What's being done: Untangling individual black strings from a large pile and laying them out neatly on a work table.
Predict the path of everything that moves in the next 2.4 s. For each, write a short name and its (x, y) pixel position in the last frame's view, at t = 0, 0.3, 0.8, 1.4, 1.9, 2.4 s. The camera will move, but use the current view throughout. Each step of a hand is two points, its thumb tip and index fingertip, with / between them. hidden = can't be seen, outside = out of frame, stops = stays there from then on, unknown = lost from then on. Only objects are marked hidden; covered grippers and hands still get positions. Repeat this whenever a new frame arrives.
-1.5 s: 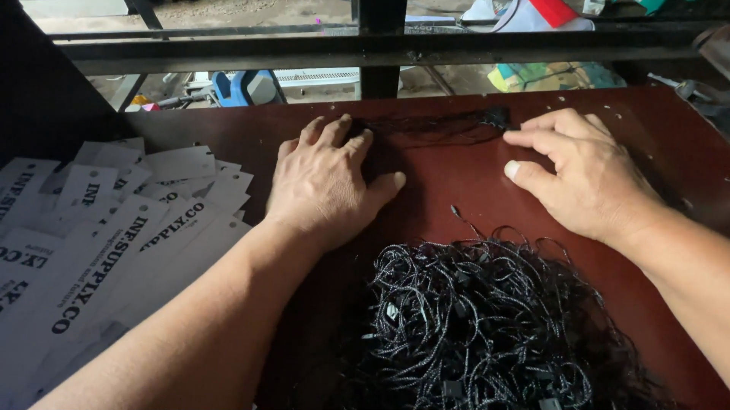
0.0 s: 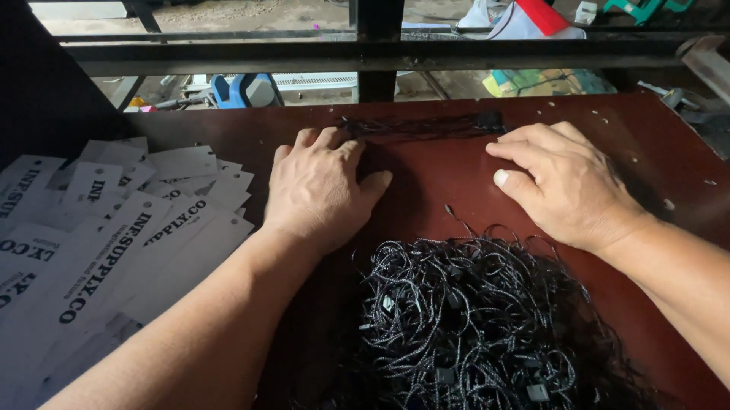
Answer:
black string: hidden hidden hidden hidden (478, 246) (443, 226)
left hand: (388, 175)/(360, 159) (392, 179)/(382, 141) (397, 179)/(354, 169) (402, 265)/(417, 255) (397, 256)/(386, 249) (452, 227)/(424, 231)
right hand: (502, 175)/(491, 148) (509, 172)/(502, 145) (523, 189)/(490, 198) (492, 246)/(475, 242) (492, 248)/(478, 238) (451, 205)/(432, 213)

